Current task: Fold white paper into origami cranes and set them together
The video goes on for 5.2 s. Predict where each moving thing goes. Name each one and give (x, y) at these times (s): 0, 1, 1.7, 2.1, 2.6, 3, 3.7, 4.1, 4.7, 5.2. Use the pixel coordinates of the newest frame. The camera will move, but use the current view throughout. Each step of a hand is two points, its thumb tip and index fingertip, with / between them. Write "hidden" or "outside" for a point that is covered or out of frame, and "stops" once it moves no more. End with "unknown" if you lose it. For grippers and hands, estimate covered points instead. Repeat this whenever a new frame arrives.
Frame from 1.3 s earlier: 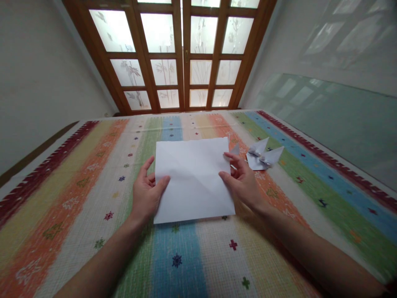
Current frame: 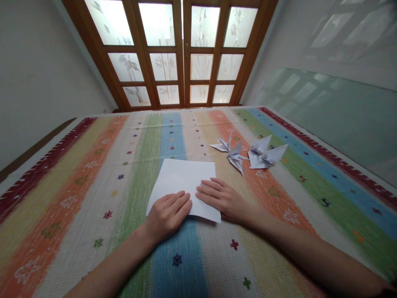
white origami paper sheet: (185, 187) (193, 187) stops
left hand: (189, 209)/(193, 206) (171, 188)/(170, 199) (199, 203)/(196, 184) (199, 203)/(196, 185) (193, 192)/(191, 181) (195, 197)/(192, 179) (195, 199)/(192, 181) (197, 204)/(195, 184) (198, 206)/(197, 186) (198, 203)/(198, 189)
right hand: (207, 206)/(195, 196) (214, 180)/(214, 167) (210, 178)/(207, 164) stops

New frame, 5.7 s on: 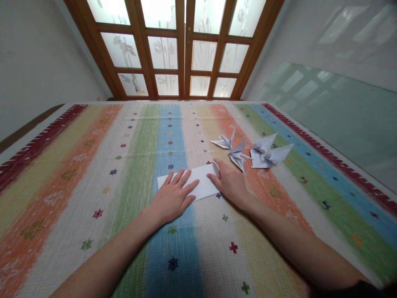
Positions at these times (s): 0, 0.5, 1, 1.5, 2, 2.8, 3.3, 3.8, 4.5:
white origami paper sheet: (189, 183) (189, 183) (189, 185) (189, 186) (190, 183) (198, 189) (199, 197) (200, 219) (188, 209)
left hand: (194, 196)/(199, 181) (195, 199)/(195, 185) (185, 199)/(181, 177) (161, 206)/(171, 193) (168, 199)/(171, 191) (183, 181)/(181, 173) (182, 179)/(179, 185) (182, 176)/(179, 161) (169, 181)/(165, 191)
right hand: (210, 173)/(213, 161) (194, 185)/(188, 171) (197, 192)/(195, 171) (223, 188)/(212, 177) (201, 199)/(197, 197) (209, 180)/(205, 179) (213, 172)/(216, 186) (198, 184)/(211, 198) (212, 198)/(224, 208)

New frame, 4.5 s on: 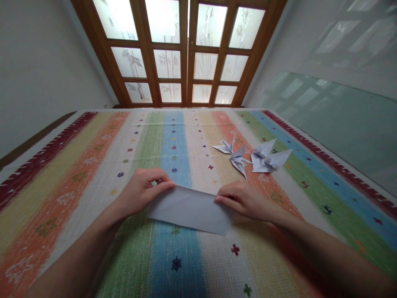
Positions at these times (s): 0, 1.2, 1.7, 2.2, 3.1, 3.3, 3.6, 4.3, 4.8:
white origami paper sheet: (191, 209) (190, 182) (187, 184) (182, 183) (181, 178) (179, 180) (182, 192) (174, 183) (173, 182)
left hand: (174, 182)/(170, 192) (191, 214)/(190, 199) (194, 209)/(191, 202) (186, 201)/(188, 203) (166, 173)/(155, 173) (161, 176)/(154, 176) (175, 191)/(171, 178) (183, 191)/(177, 201) (181, 190)/(177, 196)
right hand: (214, 199)/(226, 210) (207, 206)/(208, 209) (204, 208)/(205, 211) (209, 199)/(208, 198) (208, 200)/(211, 170) (208, 200)/(201, 194) (205, 204)/(201, 202) (201, 190)/(199, 183) (201, 190)/(202, 190)

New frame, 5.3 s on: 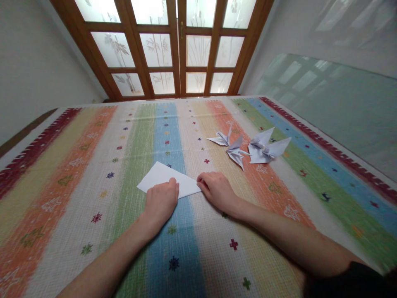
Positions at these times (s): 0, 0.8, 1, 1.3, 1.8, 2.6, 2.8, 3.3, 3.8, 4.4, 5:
white origami paper sheet: (167, 179) (165, 179) (166, 179) (167, 180) (168, 180) (165, 180) (193, 172) (186, 188) (184, 184) stops
left hand: (175, 185)/(172, 190) (182, 189)/(196, 183) (183, 193)/(194, 183) (187, 196)/(194, 184) (188, 212)/(193, 188) (182, 198)/(187, 194) (172, 184)/(180, 176) (171, 184)/(171, 181) (176, 199)/(181, 181) (178, 195)/(182, 182) (180, 199)/(189, 185)
right hand: (198, 183)/(199, 184) (197, 182)/(199, 183) (200, 180)/(202, 181) (210, 181)/(207, 179) (203, 213)/(199, 194) (201, 197)/(196, 193) (205, 202)/(200, 187) (203, 196)/(193, 192) (202, 191)/(200, 192) (196, 183)/(203, 186) (195, 178)/(202, 182)

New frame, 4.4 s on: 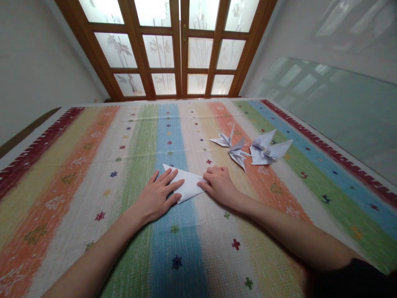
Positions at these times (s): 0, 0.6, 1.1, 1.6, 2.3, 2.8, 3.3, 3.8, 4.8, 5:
white origami paper sheet: (187, 184) (186, 183) (187, 182) (188, 182) (188, 181) (189, 182) (188, 182) (187, 184) (181, 166) (172, 169)
left hand: (180, 194)/(184, 182) (182, 199)/(191, 185) (185, 200)/(194, 189) (186, 199)/(194, 189) (180, 203)/(188, 195) (183, 202)/(186, 195) (186, 194)/(187, 175) (184, 204)/(181, 172) (184, 193)/(165, 152) (180, 188)/(166, 152)
right hand: (198, 183)/(205, 186) (198, 178)/(204, 183) (210, 177)/(215, 177) (194, 231)/(193, 189) (201, 215)/(207, 189) (203, 226)/(203, 190) (195, 232)/(189, 195) (199, 198)/(202, 191) (174, 178)/(173, 167) (187, 186)/(163, 177)

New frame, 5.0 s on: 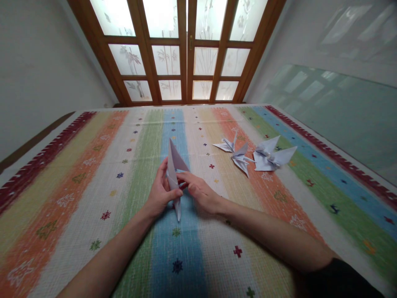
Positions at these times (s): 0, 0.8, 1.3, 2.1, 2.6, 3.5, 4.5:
white origami paper sheet: (176, 172) (181, 179) (182, 183) (187, 185) (184, 192) (185, 196) (186, 196)
left hand: (183, 191)/(170, 155) (184, 191)/(174, 160) (193, 204)/(183, 161) unknown
right hand: (190, 189)/(167, 180) (186, 186)/(197, 172) (179, 199)/(182, 164) (193, 180)/(182, 170) (193, 182)/(180, 176) (193, 200)/(186, 187) (199, 204)/(190, 188)

